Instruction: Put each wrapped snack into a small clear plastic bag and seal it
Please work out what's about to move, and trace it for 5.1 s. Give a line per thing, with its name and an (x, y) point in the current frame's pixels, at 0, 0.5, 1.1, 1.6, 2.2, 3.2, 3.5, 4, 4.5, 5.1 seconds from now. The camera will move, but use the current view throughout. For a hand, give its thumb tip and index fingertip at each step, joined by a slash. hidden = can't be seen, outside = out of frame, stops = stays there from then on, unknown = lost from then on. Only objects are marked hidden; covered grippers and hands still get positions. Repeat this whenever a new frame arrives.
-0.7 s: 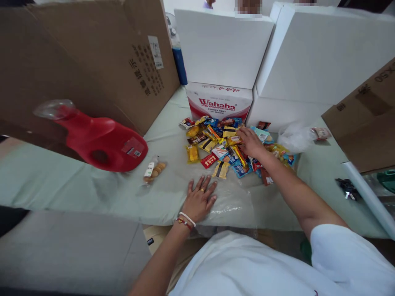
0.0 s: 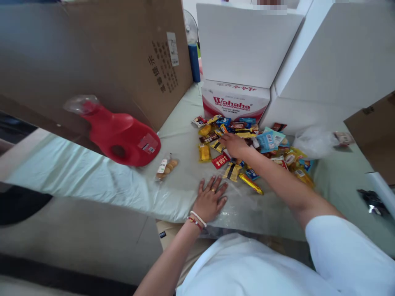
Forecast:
clear plastic wrap sheet: (238, 206) (238, 206) (238, 206) (238, 206) (238, 206) (238, 206) (224, 214) (230, 203) (236, 210) (238, 206)
yellow cookie packet: hidden (219, 175) (251, 196) (226, 200) (230, 199) stops
yellow snack packet with black stripe: (232, 172) (232, 172) (232, 172) (232, 172) (232, 176) (227, 199) (231, 203) (231, 203) (231, 203) (235, 208)
left hand: (225, 198)/(228, 186) (226, 199)/(228, 185) (220, 199)/(224, 185) (216, 197)/(221, 184) (209, 194)/(214, 182) (204, 193)/(208, 180) (190, 217)/(205, 209) (230, 237)/(245, 238) (214, 213)/(217, 210) (233, 227)/(231, 209)
right hand: (228, 148)/(221, 143) (232, 174)/(226, 169) (255, 188)/(250, 188) (224, 207)/(223, 192) (238, 176)/(226, 174) (232, 208)/(224, 191) (253, 223)/(242, 214) (252, 231)/(241, 224) (264, 223)/(256, 221) (259, 198)/(256, 206)

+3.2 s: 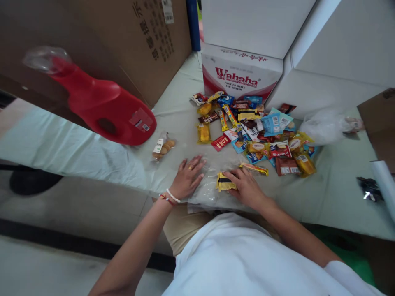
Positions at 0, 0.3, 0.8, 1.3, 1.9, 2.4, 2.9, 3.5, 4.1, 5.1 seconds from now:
clear plastic wrap sheet: (216, 191) (224, 194) (231, 184) (240, 192) (244, 188) (234, 189) (219, 186) (215, 187) (214, 186) (230, 187)
yellow cookie packet: (226, 185) (226, 185) (226, 185) (226, 185) (233, 181) (232, 181) (229, 180) (228, 183) (226, 181) (228, 179)
yellow snack packet with black stripe: (226, 181) (232, 185) (232, 185) (232, 185) (235, 189) (233, 192) (230, 193) (237, 183) (227, 181) (229, 181)
left hand: (203, 174)/(207, 161) (188, 196)/(203, 190) (228, 215)/(242, 218) (213, 194)/(215, 191) (232, 207)/(231, 191) (197, 173)/(194, 168) (200, 178)/(205, 175) (204, 191)/(204, 169) (199, 180)/(202, 168) (200, 196)/(215, 197)
right hand: (230, 190)/(223, 173) (251, 204)/(241, 196) (249, 211)/(239, 205) (261, 204)/(254, 203) (260, 181)/(255, 189) (267, 205)/(259, 200) (229, 202)/(224, 186) (239, 191)/(232, 177) (231, 189)/(224, 175) (228, 192)/(224, 174)

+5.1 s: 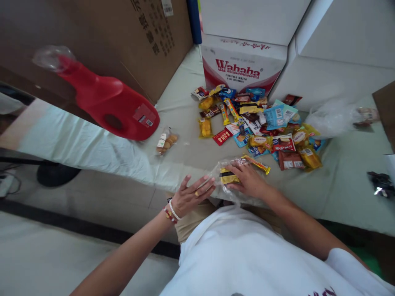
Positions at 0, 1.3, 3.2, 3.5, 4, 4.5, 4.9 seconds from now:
clear plastic wrap sheet: (227, 179) (227, 176) (224, 170) (221, 167) (215, 179) (228, 178) (233, 174)
yellow cookie packet: (228, 173) (232, 171) hidden hidden (236, 170) stops
yellow snack packet with black stripe: (229, 175) (232, 176) (229, 171) (229, 166) (228, 175) (228, 174) (233, 173)
left hand: (201, 189)/(215, 190) (206, 177)/(206, 182) (207, 167)/(203, 154) (210, 175)/(198, 156) (178, 173)/(179, 167) (228, 192)/(219, 176) (217, 175)/(227, 170)
right hand: (228, 185)/(224, 168) (248, 167)/(248, 172) unknown

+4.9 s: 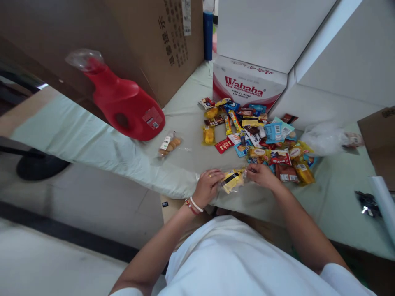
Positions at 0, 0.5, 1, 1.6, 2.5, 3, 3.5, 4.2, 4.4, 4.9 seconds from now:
clear plastic wrap sheet: (232, 182) (236, 179) (227, 177) (226, 177) (231, 176) (231, 172) (234, 178) (219, 181) (220, 181) (237, 185)
yellow snack packet with black stripe: (232, 181) (234, 180) (229, 178) (229, 176) (229, 178) (230, 178) (232, 180) (224, 181) (223, 180) (234, 182)
left hand: (216, 182)/(226, 177) (224, 182)/(230, 178) (203, 176)/(200, 184) (227, 193)/(236, 184) (215, 173)/(217, 170) (221, 176)/(228, 173) (224, 176)/(228, 175) (208, 173)/(210, 175) (208, 173)/(210, 178) (228, 190)/(234, 181)
right hand: (245, 171)/(249, 176) (246, 173)/(252, 178) (249, 168)/(259, 176) (247, 167)/(256, 174) (248, 162)/(245, 155) (229, 153)/(228, 156) (222, 159)/(223, 162) (230, 188)/(219, 185) (229, 194)/(217, 189) (248, 179)/(241, 177)

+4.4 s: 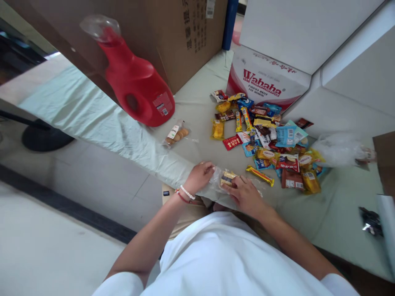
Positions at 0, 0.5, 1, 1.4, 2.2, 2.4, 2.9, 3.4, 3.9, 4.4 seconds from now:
clear plastic wrap sheet: (225, 178) (242, 186) (245, 190) (244, 187) (244, 187) (247, 191) (237, 177) (239, 179) (252, 181) (254, 185)
yellow snack packet with black stripe: (228, 178) (240, 181) (241, 185) (240, 183) (243, 183) (243, 183) (238, 176) (240, 178) (254, 180) (256, 183)
left hand: (214, 169)/(215, 174) (232, 189)/(239, 180) (232, 191)/(239, 180) (239, 196)/(240, 180) (246, 192)/(241, 180) (243, 189)/(243, 182) (242, 194)/(245, 188) (240, 185)/(237, 180) (251, 205)/(258, 198) (256, 190)/(251, 177)
right hand: (232, 192)/(220, 186) (255, 181)/(247, 177) (261, 192)/(258, 191) (256, 200)/(255, 189) (255, 206)/(248, 199) (261, 193)/(265, 189) (243, 178)/(242, 181) (247, 177)/(244, 179) (257, 188)/(253, 182) (259, 188)/(253, 178)

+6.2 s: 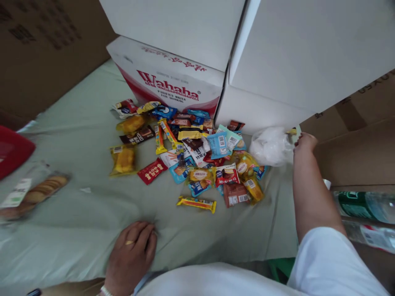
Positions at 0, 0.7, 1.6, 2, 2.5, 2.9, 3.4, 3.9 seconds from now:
crumpled clear plastic piece: hidden hidden (196, 198) (151, 284) (159, 248) (151, 249) (156, 244) (139, 252)
crumpled wad of clear plastic: (272, 146) (271, 146) (217, 197) (180, 248) (194, 219) (269, 149) (269, 153) (269, 153)
left hand: (152, 231)/(156, 228) (147, 235)/(153, 230) (120, 239)/(125, 241) (161, 253)/(169, 233) (148, 242)/(151, 240) (141, 244)/(144, 244) (143, 244)/(145, 239) (114, 262)/(122, 255)
right hand: (301, 123)/(297, 123) (281, 127)/(287, 128) (222, 202)/(226, 193) (187, 241)/(190, 235) (195, 224)/(203, 216) (285, 137)/(281, 136) (265, 194)/(270, 183) (217, 187)/(226, 172)

